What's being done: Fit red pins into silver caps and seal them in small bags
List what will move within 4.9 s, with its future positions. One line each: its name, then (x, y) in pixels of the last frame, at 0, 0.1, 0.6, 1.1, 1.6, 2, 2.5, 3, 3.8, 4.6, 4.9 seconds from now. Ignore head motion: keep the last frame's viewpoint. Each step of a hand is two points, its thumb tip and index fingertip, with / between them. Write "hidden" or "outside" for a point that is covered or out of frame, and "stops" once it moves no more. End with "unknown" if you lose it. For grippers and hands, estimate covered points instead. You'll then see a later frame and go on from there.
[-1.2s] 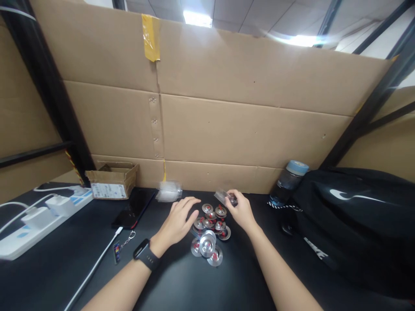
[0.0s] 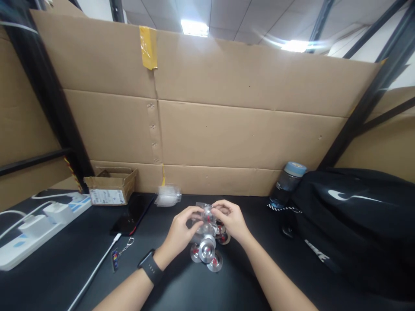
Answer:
small clear plastic bag: (203, 217) (202, 217) (204, 219) (205, 215) (202, 216) (204, 216) (206, 209) (205, 213) (181, 200) (169, 192) (170, 194)
round silver cap: hidden hidden hidden hidden hidden hidden (209, 219) (186, 240) stops
left hand: (202, 220)/(204, 213) (198, 215)/(200, 208) (196, 213)/(201, 213) (202, 224)/(203, 207) (203, 224)/(206, 212) (200, 220)/(204, 207) (200, 216)/(201, 207) (199, 218)/(201, 203) (185, 210)/(191, 208) (171, 207)/(171, 199) (173, 207)/(176, 200)
right hand: (212, 211)/(213, 207) (213, 211)/(213, 203) (211, 214)/(212, 208) (215, 210)/(213, 209) (210, 222)/(207, 206) (212, 219)/(207, 205) (213, 212)/(211, 206) (212, 214)/(208, 207) (212, 212)/(210, 203) (220, 209)/(216, 210) (228, 211)/(221, 208)

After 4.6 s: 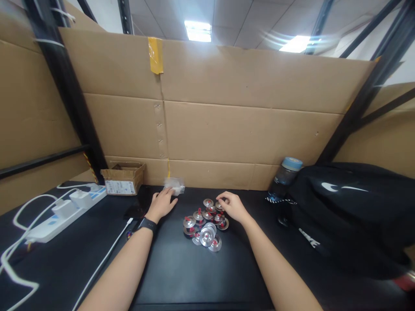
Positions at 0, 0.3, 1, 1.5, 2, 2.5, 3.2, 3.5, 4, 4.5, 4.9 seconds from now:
round silver cap: (220, 206) (220, 206) (220, 206) (223, 204) (212, 205) (203, 208) (204, 208) (224, 196) (228, 203) (232, 211) (232, 211)
small red pin: hidden hidden hidden hidden hidden hidden (199, 206) (187, 199) (187, 205) hidden hidden
left hand: (175, 199)/(176, 192) (177, 198)/(180, 193) (192, 205)/(196, 199) (198, 209)/(202, 206) (205, 212)/(207, 209) (202, 209)/(203, 207) (203, 209)/(204, 209) (187, 201)/(186, 202) (183, 204)/(186, 205) (198, 207)/(201, 203) (201, 209)/(202, 209)
right hand: (220, 201)/(217, 201) (227, 203)/(222, 200) (225, 204)/(221, 200) (222, 206)/(218, 201) (213, 205)/(211, 202) (202, 211)/(202, 202) (200, 217)/(202, 198) (219, 201)/(221, 194) (212, 209)/(209, 208) (205, 209)/(202, 197) (200, 218)/(199, 203)

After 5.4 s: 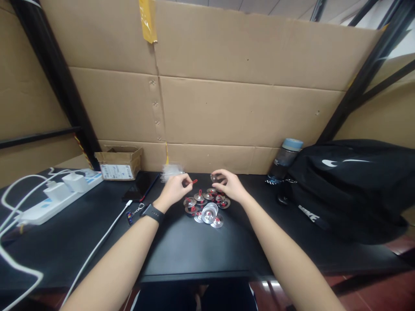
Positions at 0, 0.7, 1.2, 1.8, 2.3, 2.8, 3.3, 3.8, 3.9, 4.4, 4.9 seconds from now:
round silver cap: (216, 178) (232, 188) hidden hidden hidden hidden hidden hidden hidden hidden hidden
round silver cap: (221, 190) (221, 190) (225, 186) (211, 193) (225, 181) (233, 187) stops
round silver cap: (212, 192) (212, 192) (212, 192) (212, 192) (212, 192) (212, 192) (216, 188) (208, 189) (208, 188) (206, 181) (208, 181)
small red pin: (195, 181) (188, 188) hidden hidden hidden hidden hidden hidden hidden hidden hidden
small red pin: hidden hidden (222, 184) (208, 193) (191, 184) hidden hidden hidden hidden hidden hidden
left hand: (191, 185)/(191, 187) (186, 190)/(188, 190) (186, 185)/(192, 186) (208, 196)/(210, 197) (188, 185)/(188, 186) (197, 193)/(201, 194) (195, 192)/(204, 191) (193, 196)/(210, 188) (196, 195)/(209, 185) (202, 183)/(193, 173) (200, 182)/(195, 174)
right hand: (214, 186)/(213, 176) (231, 190)/(230, 187) (224, 185)/(223, 186) (211, 195)/(209, 192) (225, 180)/(226, 180) (236, 187)/(237, 184) (215, 191)/(215, 186) (205, 193)/(209, 189) (205, 192)/(209, 186) (204, 184)/(208, 180) (205, 185)/(210, 178)

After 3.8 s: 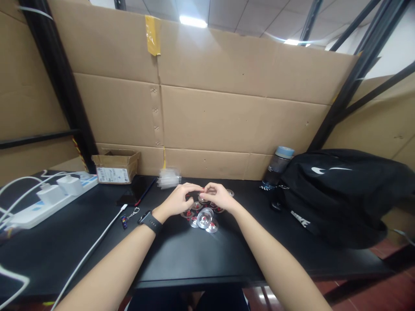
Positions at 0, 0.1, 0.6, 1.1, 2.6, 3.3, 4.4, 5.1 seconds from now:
round silver cap: hidden hidden hidden hidden (204, 200) hidden (203, 198) (202, 192)
left hand: (189, 200)/(205, 193) (191, 199)/(205, 190) (198, 188)/(189, 177) (196, 186)/(191, 178) (191, 190)/(194, 190) (195, 194)/(196, 195) (185, 193)/(187, 194) (197, 193)/(198, 193)
right hand: (201, 197)/(204, 194) (201, 197)/(205, 191) (200, 189)/(204, 184) (201, 190)/(206, 182) (213, 189)/(212, 189) (209, 199)/(207, 199) (206, 196)/(204, 196) (205, 190)/(203, 188)

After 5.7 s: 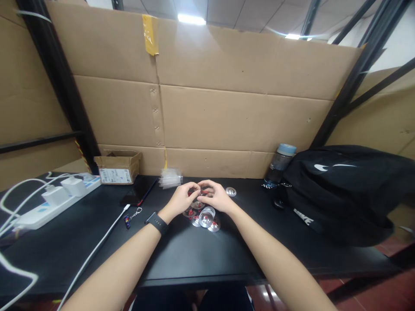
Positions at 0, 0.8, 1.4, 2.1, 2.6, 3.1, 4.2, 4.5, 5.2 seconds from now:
round silver cap: (204, 191) (231, 191) (231, 191) hidden hidden hidden (231, 190) (231, 190) hidden
round silver cap: hidden (216, 201) (216, 201) (216, 200) (220, 195) (218, 192) (202, 190) (204, 190) (230, 190)
small red pin: hidden hidden hidden hidden hidden hidden (204, 191) (200, 190) (186, 193)
left hand: (200, 190)/(201, 192) (186, 193)/(186, 194) (185, 193)/(187, 193) (182, 190)/(191, 187) (189, 196)/(191, 190) (190, 190)/(193, 190) (201, 194)/(203, 192) (199, 195)/(202, 193) (186, 193)/(186, 194)
right hand: (199, 200)/(198, 185) (229, 194)/(228, 187) (228, 191)/(226, 188) (216, 198)/(214, 198) (221, 192)/(219, 193) (218, 191)/(216, 192) (201, 198)/(204, 189) (201, 203)/(201, 186) (231, 195)/(230, 188)

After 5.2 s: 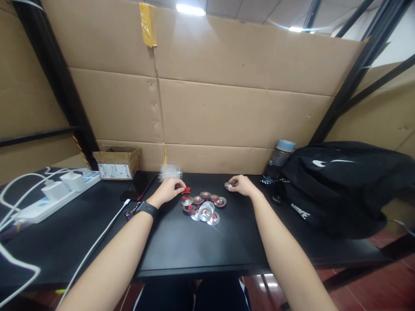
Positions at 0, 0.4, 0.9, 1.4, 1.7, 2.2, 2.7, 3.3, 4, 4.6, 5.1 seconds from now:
round silver cap: (187, 200) (187, 200) (187, 201) (192, 192) (195, 191) (202, 180) (204, 185) (229, 185) stops
small red pin: hidden hidden hidden hidden hidden (205, 180) (198, 185) (186, 188) (186, 188) hidden hidden
left hand: (185, 189)/(186, 190) (183, 187)/(187, 188) (183, 199)/(187, 199) (194, 189)/(193, 190) (196, 188)/(197, 189) (192, 182)/(194, 181) (195, 187)/(197, 188) (182, 189)/(183, 190) (185, 189)/(186, 189) (190, 185)/(192, 186) (200, 193)/(201, 193)
right hand: (230, 191)/(229, 184) (229, 189)/(226, 184) (213, 190)/(211, 186) (196, 200)/(201, 192) (196, 201)/(202, 192) (201, 186)/(206, 181) (199, 191)/(203, 178) (229, 188)/(227, 183) (222, 188)/(219, 183) (208, 186)/(205, 187) (204, 188)/(202, 189)

